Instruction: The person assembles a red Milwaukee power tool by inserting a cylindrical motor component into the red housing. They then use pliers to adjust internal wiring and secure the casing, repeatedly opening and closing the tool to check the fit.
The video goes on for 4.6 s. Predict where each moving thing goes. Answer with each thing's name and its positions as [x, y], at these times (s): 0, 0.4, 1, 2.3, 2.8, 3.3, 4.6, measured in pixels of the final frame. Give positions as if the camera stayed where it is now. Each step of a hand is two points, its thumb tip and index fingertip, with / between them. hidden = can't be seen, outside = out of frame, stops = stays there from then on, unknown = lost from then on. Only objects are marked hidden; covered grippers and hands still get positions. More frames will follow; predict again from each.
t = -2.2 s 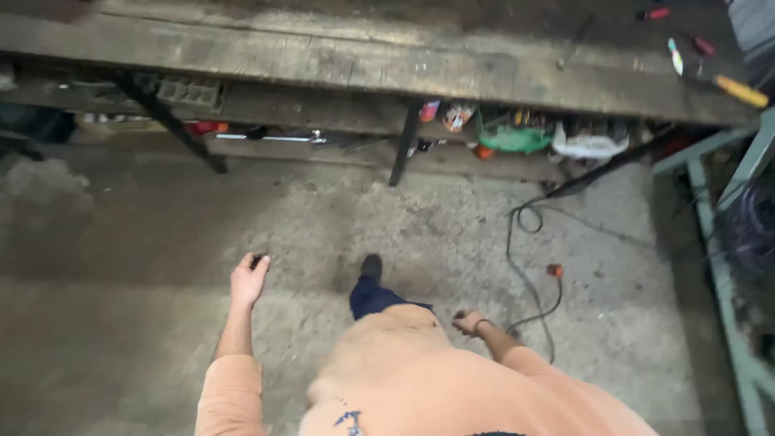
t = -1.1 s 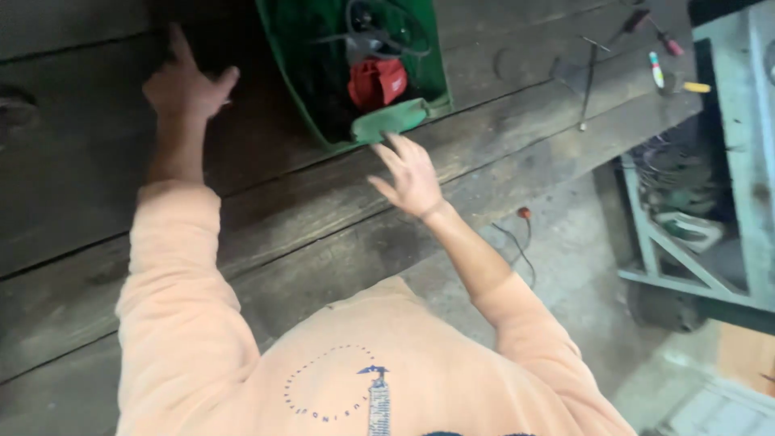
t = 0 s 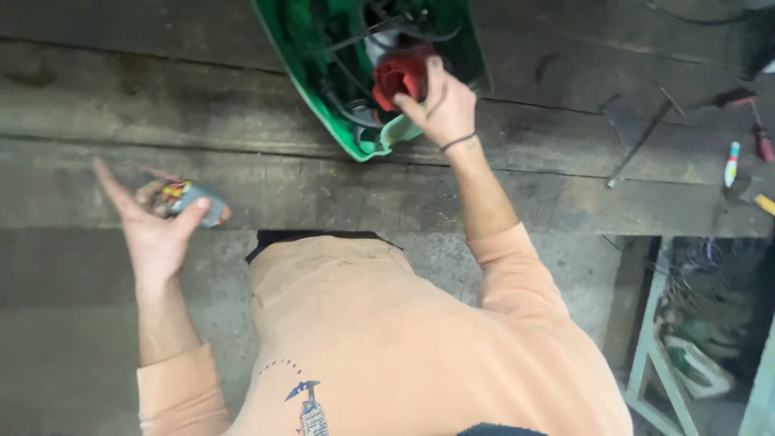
red plastic tool housing: [401, 79] [414, 102] [350, 250] hidden [294, 235] hidden [282, 228]
grey motor stator with wires: [194, 202] [209, 229] [213, 201] [204, 228] [204, 233] [188, 239] [244, 253]
left hand: [202, 205]/[97, 171] [225, 234]/[121, 188] [219, 214]/[125, 164] [204, 242]/[130, 214] [185, 237]/[171, 210] [168, 253]/[160, 222] [268, 286]/[216, 235]
right hand: [397, 98]/[428, 56] [435, 94]/[429, 71] [369, 254]/[360, 244] unknown

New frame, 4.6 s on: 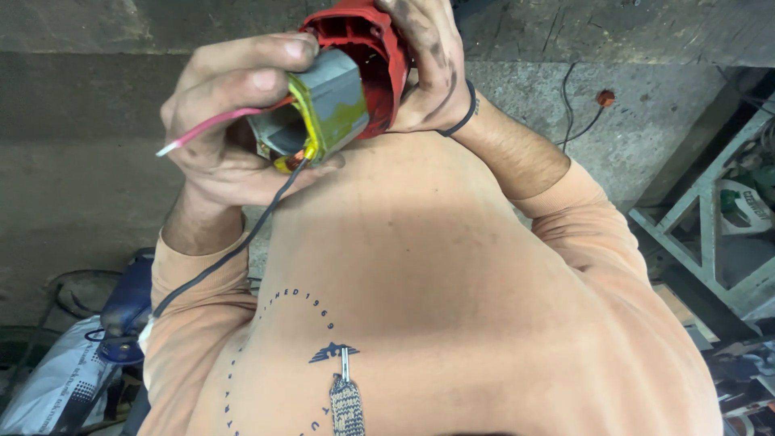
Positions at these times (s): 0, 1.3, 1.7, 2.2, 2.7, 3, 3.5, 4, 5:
red plastic tool housing: [363, 55] [373, 48] [374, 44] [411, 61] [403, 71] [400, 85] [403, 103] [402, 106] [395, 104]
grey motor stator with wires: [315, 109] [353, 107] [370, 117] [388, 134] [409, 137] [402, 159] [414, 156] [414, 165] [412, 167]
left hand: [344, 161]/[272, 77] [373, 141]/[344, 83] [387, 152]/[387, 93] [411, 157]/[417, 94] [396, 187]/[359, 52] [407, 175]/[382, 79] [409, 179]/[408, 79] [401, 181]/[404, 85] [401, 175]/[408, 87]
right hand: [346, 98]/[390, 9] [351, 100]/outside [358, 114]/[411, 4] [417, 55]/[419, 17] [443, 74]/[436, 32] [446, 125]/[436, 46] [426, 230]/[429, 149] [425, 184]/[438, 124] [410, 212]/[420, 140]

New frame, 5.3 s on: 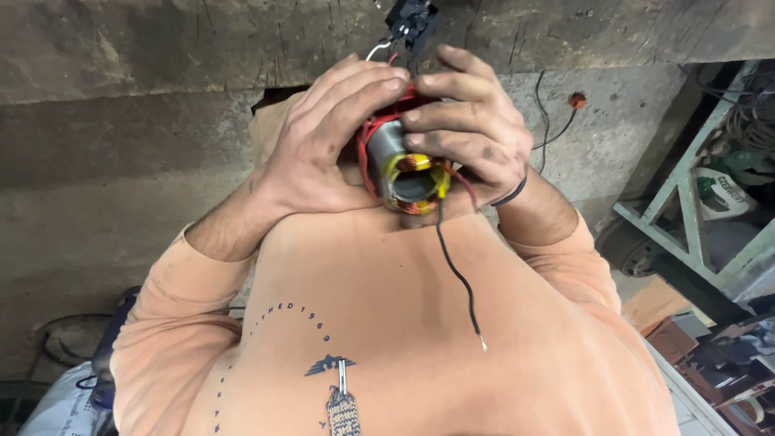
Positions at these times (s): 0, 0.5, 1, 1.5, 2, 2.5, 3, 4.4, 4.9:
red plastic tool housing: [390, 124] [397, 136] [396, 141] [386, 141] [391, 141] [389, 141] [389, 140] [389, 130] [405, 123]
grey motor stator with wires: [407, 170] [550, 186] [538, 107] [497, 107] [503, 136] [499, 221] [457, 215] [420, 178] [416, 172]
left hand: [396, 183]/[392, 83] [402, 183]/[386, 77] [402, 184]/[385, 80] [392, 190]/[375, 79] [387, 196]/[383, 80] [382, 193]/[385, 78] [384, 196]/[412, 78] [392, 186]/[415, 87] [395, 186]/[416, 90]
right hand: [418, 211]/[416, 137] [612, 230]/[611, 122] [628, 118]/[556, 64] [574, 96]/[511, 63] [592, 128]/[500, 86] [489, 212]/[527, 163] [470, 213]/[467, 185] [455, 162]/[444, 153] [420, 227]/[442, 148]

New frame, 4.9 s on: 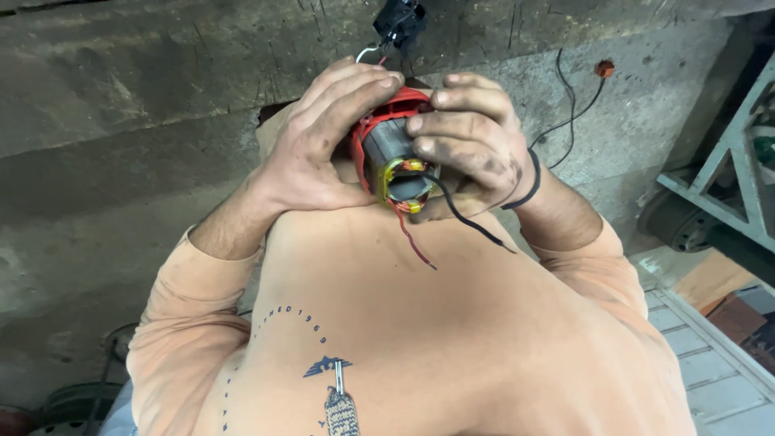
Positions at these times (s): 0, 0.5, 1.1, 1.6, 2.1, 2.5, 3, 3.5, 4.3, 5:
red plastic tool housing: [387, 119] [386, 125] [397, 130] [381, 135] [390, 135] [398, 126] [391, 122] [390, 119] [379, 116] [384, 117]
grey motor stator with wires: [401, 167] [400, 172] [434, 197] [580, 163] [573, 131] [560, 114] [527, 126] [531, 163] [406, 165] [404, 159]
left hand: [389, 183]/[390, 85] [390, 181]/[391, 91] [391, 180]/[387, 81] [398, 189]/[361, 92] [408, 185]/[365, 89] [409, 169]/[366, 74] [404, 165]/[357, 73] [402, 170]/[357, 71] [397, 173]/[366, 85] [403, 182]/[380, 92]
right hand: [414, 223]/[422, 140] [403, 197]/[404, 147] [446, 224]/[449, 175] [620, 193]/[599, 97] [630, 170]/[575, 73] [630, 156]/[557, 62] [616, 109]/[521, 72] [551, 177]/[572, 86] [417, 205]/[430, 140] [401, 197]/[410, 145]

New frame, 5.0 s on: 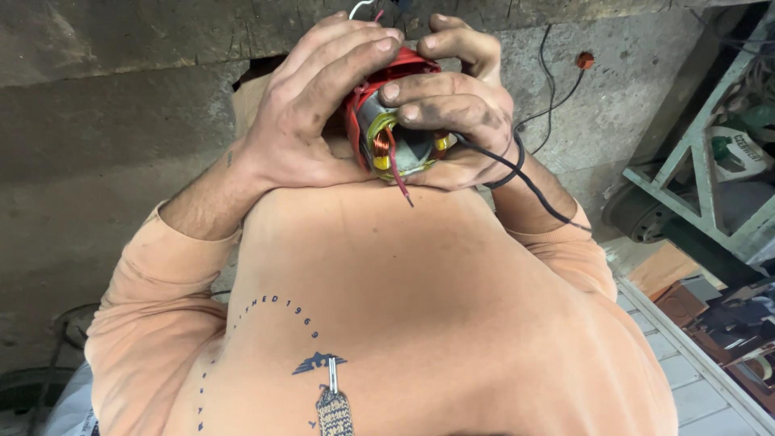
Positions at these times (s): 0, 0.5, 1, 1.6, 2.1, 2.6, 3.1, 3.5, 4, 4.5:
red plastic tool housing: [381, 82] [387, 85] [396, 96] [396, 94] [398, 89] [393, 85] [398, 88] [387, 92] [392, 91] [400, 84]
grey motor stator with wires: [400, 133] [397, 135] [417, 158] [413, 149] [409, 145] [397, 136] [410, 151] [411, 155] [409, 144] [413, 147]
left hand: [396, 159]/[383, 51] [398, 164]/[392, 53] [396, 160]/[396, 54] [394, 159]/[401, 53] [400, 160]/[401, 52] [402, 167]/[395, 52] [400, 163]/[407, 85] [396, 168]/[408, 93] [394, 154]/[409, 72] [399, 161]/[412, 79]
right hand: [393, 175]/[409, 116] [396, 169]/[406, 124] [422, 188]/[433, 149] [412, 198]/[421, 157] [405, 190]/[419, 146] [394, 173]/[403, 130] [402, 194]/[433, 143] [408, 189]/[421, 129] [395, 168]/[422, 116] [398, 188]/[424, 114]

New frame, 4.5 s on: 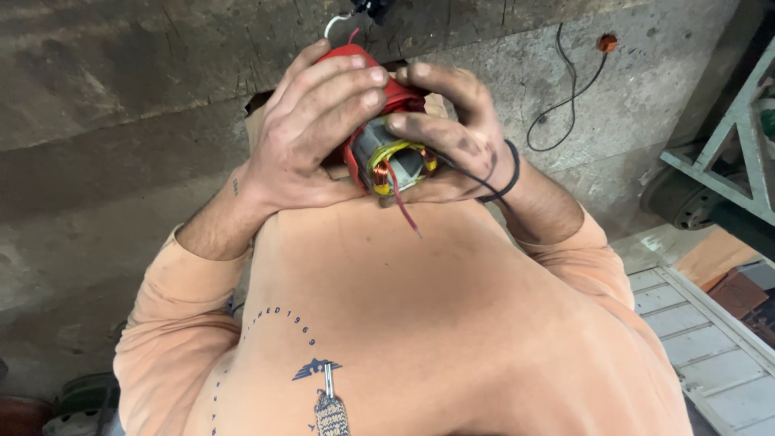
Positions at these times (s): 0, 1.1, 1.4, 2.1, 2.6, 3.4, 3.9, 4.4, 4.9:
red plastic tool housing: [373, 99] [358, 115] [352, 108] [328, 73] [340, 72] [351, 71] [348, 60] stops
grey motor stator with wires: [394, 157] [479, 95] [493, 100] [495, 195] [453, 168] [410, 139] [421, 137] [434, 128] [427, 140]
left hand: [385, 172]/[377, 95] [376, 164]/[326, 66] [368, 159]/[320, 59] [340, 113]/[289, 32] [344, 107]/[300, 35] [357, 120]/[338, 57] [351, 106]/[319, 32] [355, 109]/[334, 38] [351, 108]/[326, 33]
right hand: [387, 198]/[398, 126] [525, 93]/[479, 67] [493, 152]/[474, 81] [498, 228]/[461, 146] [449, 193]/[422, 125] [433, 197]/[403, 84] [453, 192]/[409, 88] [485, 171]/[408, 81] [456, 196]/[421, 85]

